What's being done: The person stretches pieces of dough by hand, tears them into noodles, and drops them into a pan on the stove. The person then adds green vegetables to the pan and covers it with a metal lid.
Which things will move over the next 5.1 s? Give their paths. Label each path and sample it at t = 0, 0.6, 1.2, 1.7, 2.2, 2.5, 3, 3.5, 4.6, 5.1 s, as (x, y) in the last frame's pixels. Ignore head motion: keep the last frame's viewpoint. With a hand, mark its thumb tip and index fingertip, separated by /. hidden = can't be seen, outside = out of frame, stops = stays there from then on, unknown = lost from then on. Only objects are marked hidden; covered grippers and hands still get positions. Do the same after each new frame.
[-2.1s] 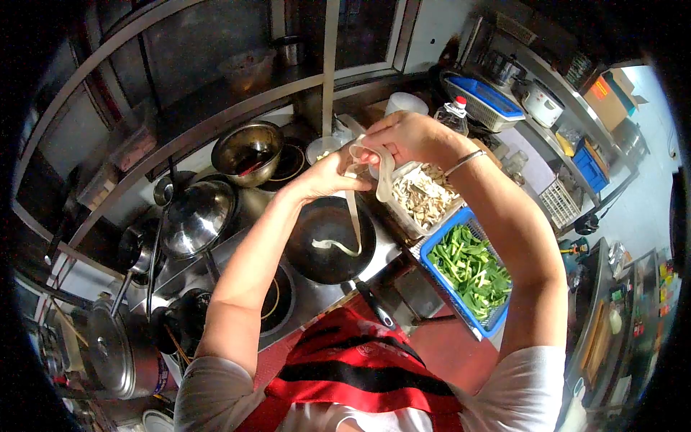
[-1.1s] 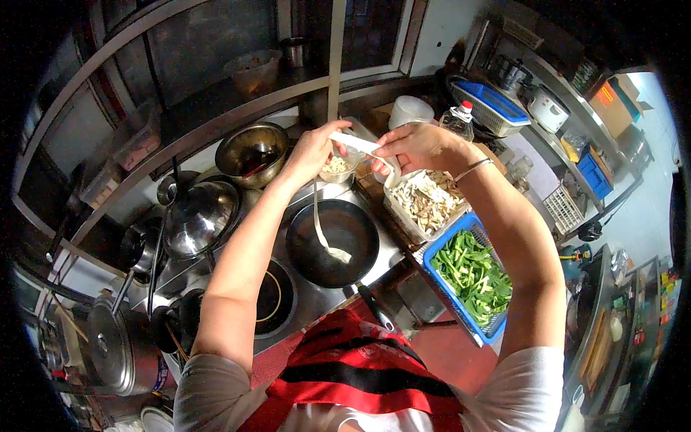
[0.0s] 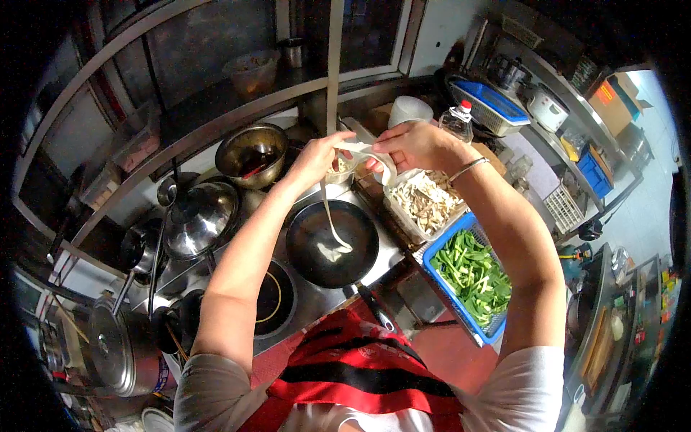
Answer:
long flat dough strip: (343, 146) (361, 149) (353, 161) (384, 121) (386, 173) (352, 175) (316, 175) (309, 168) (289, 119) (328, 216)
left hand: (341, 151)/(354, 137) (352, 151)/(369, 132) (362, 141)/(377, 122) (386, 124)/(397, 110) (397, 160)/(403, 160) (356, 174)/(361, 177) (320, 167)/(328, 173) (309, 158)/(314, 165) (329, 42)/(322, 40) (333, 199)/(335, 195)
right hand: (375, 144)/(371, 149) (375, 148)/(372, 148) (380, 141)/(376, 140) (422, 111)/(413, 113) (437, 130)/(432, 126) (411, 129)/(411, 126) (395, 129)/(394, 126) (386, 148)/(383, 146) (403, 78)/(396, 69) (377, 196)/(376, 195)

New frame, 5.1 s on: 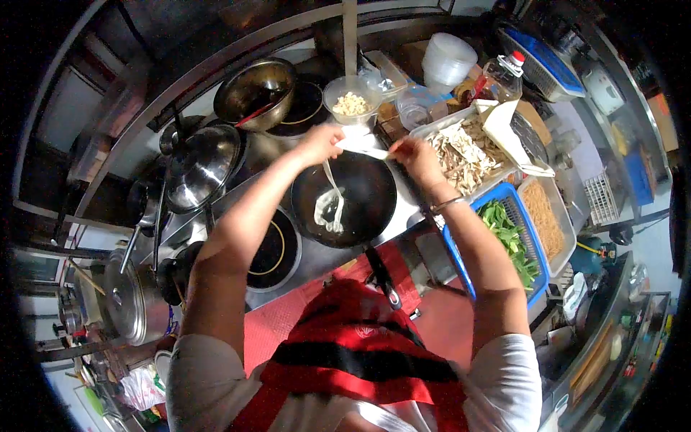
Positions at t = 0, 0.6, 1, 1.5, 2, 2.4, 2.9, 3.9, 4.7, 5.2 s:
long flat dough strip: (329, 175) (345, 209) (369, 221) hidden hidden hidden hidden hidden hidden hidden
left hand: (341, 151)/(344, 146) (348, 191)/(362, 180) (395, 260)/(404, 248) (402, 389)/(406, 382) outside outside outside outside stops
right hand: (395, 152)/(395, 150) (375, 222)/(375, 223) (404, 308)/(408, 303) (383, 411)/(380, 405) outside outside outside outside stops

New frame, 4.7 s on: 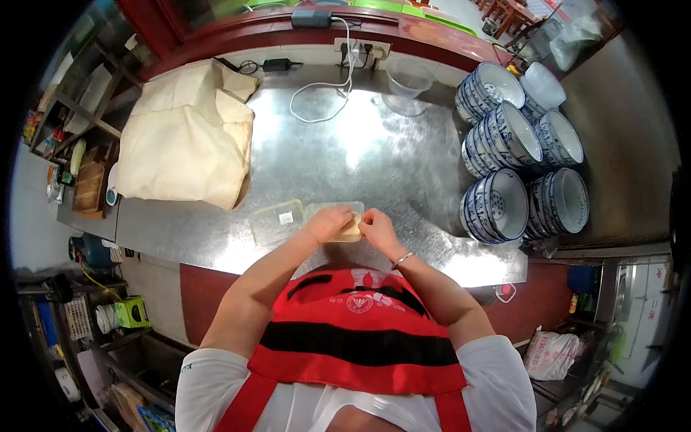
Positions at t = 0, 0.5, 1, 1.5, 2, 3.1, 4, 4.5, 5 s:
long flat dough strip: (350, 222) (350, 219) (321, 175) (326, 186) (322, 200) (312, 261) (317, 276) (260, 256) (324, 265)
clear rectangular plastic dough container: (336, 221) (335, 220) (358, 206) stops
left hand: (348, 224)/(346, 220) (347, 213)/(346, 210) (306, 172)/(312, 169) (303, 181)/(307, 178) (258, 200)/(266, 198) (171, 248)/(175, 244) (157, 253)/(161, 249) (140, 242)/(145, 234) (144, 242)/(146, 235)
right hand: (363, 224)/(365, 222) (363, 221)/(366, 217) (388, 210)/(393, 205) (354, 192)/(346, 192) (383, 200)/(378, 197) (471, 272)/(465, 270) (475, 269)/(474, 271) (497, 265)/(491, 264) (497, 267)/(490, 265)

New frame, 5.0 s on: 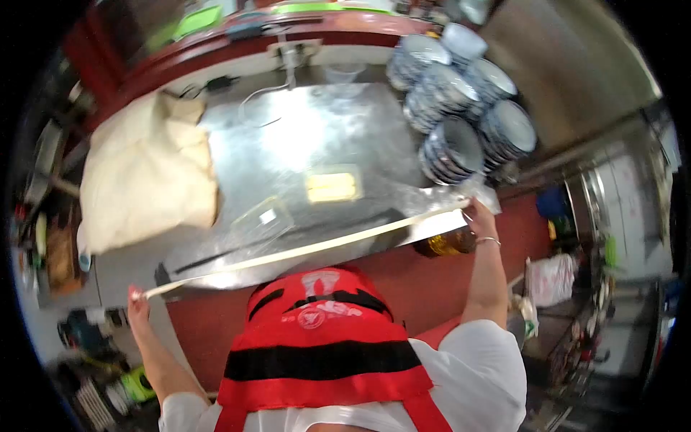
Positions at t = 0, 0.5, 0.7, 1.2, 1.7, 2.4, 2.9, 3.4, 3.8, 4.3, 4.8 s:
long flat dough strip: (318, 246) (331, 241) (336, 238) (367, 227) (372, 222) (356, 229) (345, 240) (336, 227) (294, 241) (199, 325) outside
left hand: (131, 292)/(131, 285) (161, 280)/(161, 274) (179, 265)/(179, 259) (303, 209)/(296, 180) (383, 210)/(393, 208) (348, 170)/(363, 172) (335, 170)/(345, 171) (337, 227)/(354, 230) (295, 258)/(318, 241) (134, 352)/(150, 297) (154, 428)/(146, 407)
right hand: (473, 198)/(466, 199) (455, 196)/(448, 197) (459, 189)/(451, 192) (437, 163)/(421, 166) (431, 137)/(414, 139) (364, 211)/(348, 211) (352, 239)/(336, 235) (357, 181)/(346, 169) (306, 174)/(297, 167) (200, 270)/(187, 287) outside

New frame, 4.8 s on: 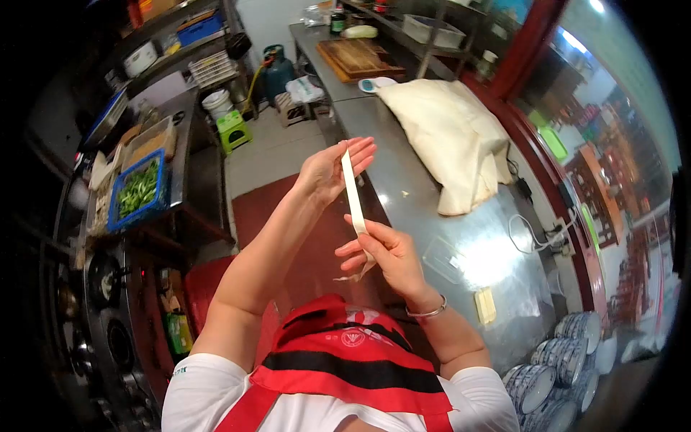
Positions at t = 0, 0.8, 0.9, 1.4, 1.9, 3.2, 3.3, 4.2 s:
long flat dough strip: (355, 205) (129, 223) (115, 229) (66, 247) (54, 264) (74, 258) (71, 260) (86, 279)
left hand: (345, 141)/(362, 141) (129, 235)/(146, 228) (119, 247)/(132, 238) (66, 256)/(72, 248) (40, 257)/(42, 250) (70, 270)/(74, 262) (70, 271)/(74, 265) (85, 294)/(87, 292)
right hand: (363, 233)/(349, 217) (115, 192)/(115, 187) (101, 199)/(101, 196) (53, 221)/(52, 224) (47, 248)/(47, 253) (60, 250)/(62, 261) (61, 250)/(62, 261) (82, 259)/(82, 265)

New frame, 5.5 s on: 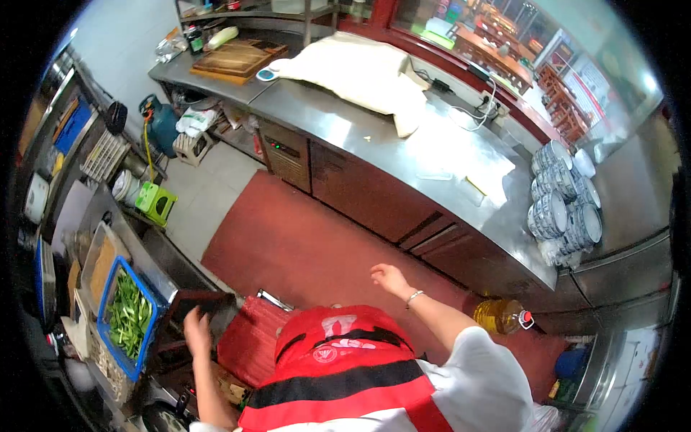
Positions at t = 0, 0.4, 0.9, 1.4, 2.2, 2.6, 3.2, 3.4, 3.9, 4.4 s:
small dough scrap: (367, 138) (367, 138) (370, 136) (400, 145) (206, 389) outside hidden hidden hidden hidden
left hand: (203, 319)/(195, 311) (359, 153)/(358, 143) (368, 135)/(368, 133) (398, 143)/(398, 144) (259, 324)/(257, 322) outside (273, 338)/(272, 329) (314, 312)/(315, 304) (430, 253)/(430, 247) (480, 177)/(478, 171)
right hand: (373, 277)/(372, 272) (428, 239)/(427, 234) (435, 203)/(433, 199) (407, 146)/(403, 142) (301, 281)/(296, 278) (247, 347)/(245, 343) (292, 329)/(292, 324) (365, 301)/(362, 297) (498, 238)/(497, 235) (503, 191)/(505, 191)

